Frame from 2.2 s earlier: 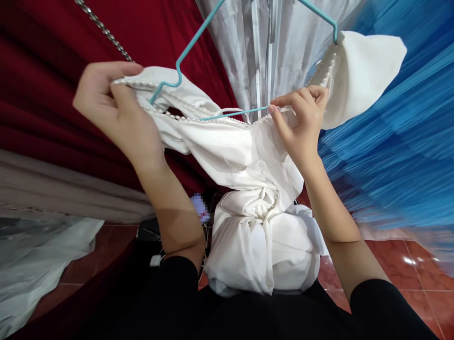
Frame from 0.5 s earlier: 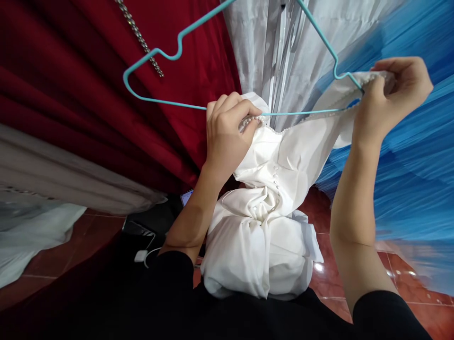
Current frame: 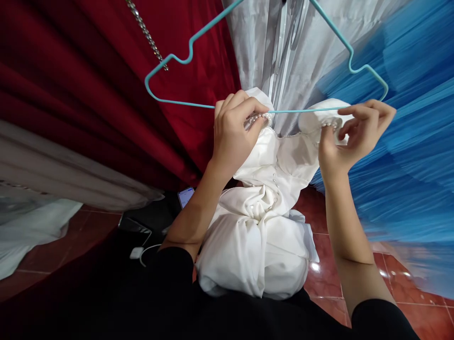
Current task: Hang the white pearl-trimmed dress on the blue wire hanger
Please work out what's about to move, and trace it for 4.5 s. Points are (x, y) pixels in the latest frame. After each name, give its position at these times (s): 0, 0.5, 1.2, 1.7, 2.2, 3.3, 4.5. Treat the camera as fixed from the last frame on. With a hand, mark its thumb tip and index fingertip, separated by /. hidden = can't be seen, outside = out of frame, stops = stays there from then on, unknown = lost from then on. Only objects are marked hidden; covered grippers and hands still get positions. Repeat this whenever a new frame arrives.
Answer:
blue wire hanger: (271, 111) (281, 111) (272, 114) (283, 114) (282, 114) (270, 112) (270, 110)
left hand: (268, 117)/(265, 116) (258, 121)/(262, 113) (185, 46)/(169, 14) (268, 115)/(279, 116) (256, 115)/(270, 118) (217, 80)/(206, 42) (258, 126)/(259, 115)
right hand: (332, 122)/(339, 110) (302, 116)/(295, 107) (296, 113)/(292, 111) (300, 119)/(295, 111) (430, 84)/(453, 83) (285, 115)/(280, 115) (299, 106)/(300, 91)

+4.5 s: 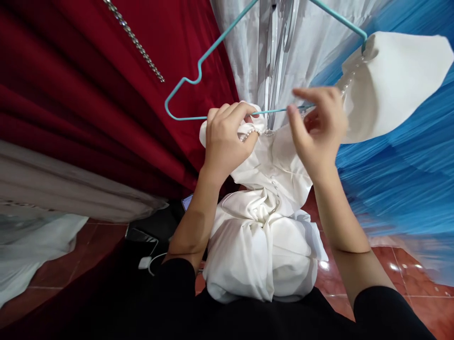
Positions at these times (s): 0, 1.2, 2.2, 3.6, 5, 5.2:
blue wire hanger: (268, 111) (277, 107) (274, 113) (277, 116) (269, 115) (265, 114)
left hand: (257, 128)/(257, 117) (245, 119)/(264, 108) (153, 95)/(164, 74) (251, 116)/(268, 118) (144, 74)/(142, 33) (130, 99)/(127, 75)
right hand: (296, 106)/(297, 90) (319, 121)/(317, 113) (297, 117)/(290, 114) (398, 107)/(415, 96) (291, 122)/(282, 112) (291, 122)/(282, 111)

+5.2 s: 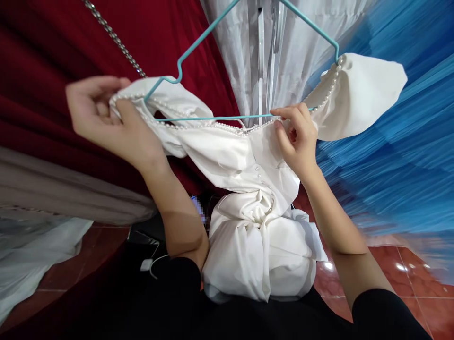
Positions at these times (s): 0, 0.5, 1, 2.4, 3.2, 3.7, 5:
white pearl-trimmed dress: (261, 181) (261, 181) (261, 182) (259, 181) (257, 184) (253, 185) (262, 179)
blue wire hanger: (255, 116) (246, 119) (259, 115) (257, 117) (260, 118) (257, 117) (264, 115)
left hand: (124, 107)/(119, 85) (176, 136)/(176, 126) (241, 122)/(252, 117) (240, 124)/(252, 118) (208, 144)/(205, 131) (98, 95)/(76, 81) (246, 116)/(261, 121)
right hand: (281, 122)/(272, 112) (282, 124)/(272, 113) (275, 129)/(266, 112) (352, 127)/(353, 115) (290, 122)/(280, 114) (285, 122)/(277, 114) (389, 86)/(399, 83)

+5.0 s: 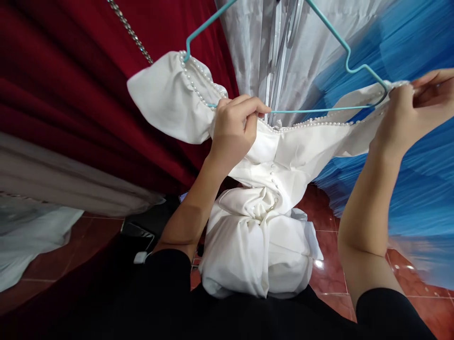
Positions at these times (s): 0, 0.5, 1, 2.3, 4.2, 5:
blue wire hanger: (274, 111) (273, 111) (276, 113) (258, 114) (279, 113) (273, 109)
left hand: (255, 112)/(270, 118) (260, 110)/(271, 117) (263, 112)/(274, 120) (90, 63)/(114, 64) (271, 121)/(278, 117) (183, 112)/(167, 98)
right hand: (400, 92)/(411, 89) (382, 67)/(385, 66) (342, 38)/(351, 29) (277, 109)/(283, 116) (383, 105)/(384, 104) (288, 112)/(282, 110)

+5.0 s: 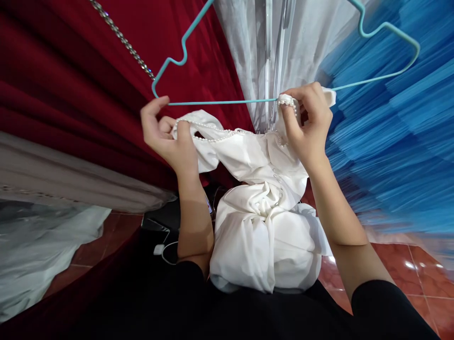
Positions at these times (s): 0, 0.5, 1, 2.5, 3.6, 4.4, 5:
blue wire hanger: (271, 100) (273, 100) (272, 101) (276, 101) (267, 110) (259, 107) (272, 104)
left hand: (182, 112)/(165, 98) (143, 76)/(125, 77) (237, 92)/(245, 81) (251, 106)/(272, 108) (213, 95)/(200, 67) (239, 126)/(241, 124) (259, 113)/(272, 105)
right hand: (286, 102)/(282, 101) (285, 102)/(282, 102) (288, 103)/(283, 103) (433, 23)/(438, 4) (276, 112)/(281, 113) (272, 110)/(277, 111) (305, 95)/(303, 83)

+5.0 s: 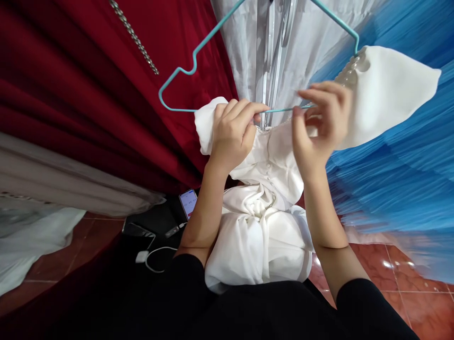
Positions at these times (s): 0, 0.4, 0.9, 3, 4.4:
left hand: (258, 117)/(270, 111) (246, 117)/(266, 108) (240, 111)/(259, 107) (123, 59)/(138, 14) (255, 111)/(268, 111)
right hand: (301, 105)/(300, 94) (365, 69)/(353, 42) (393, 107)/(401, 99) (280, 118)/(272, 113) unknown

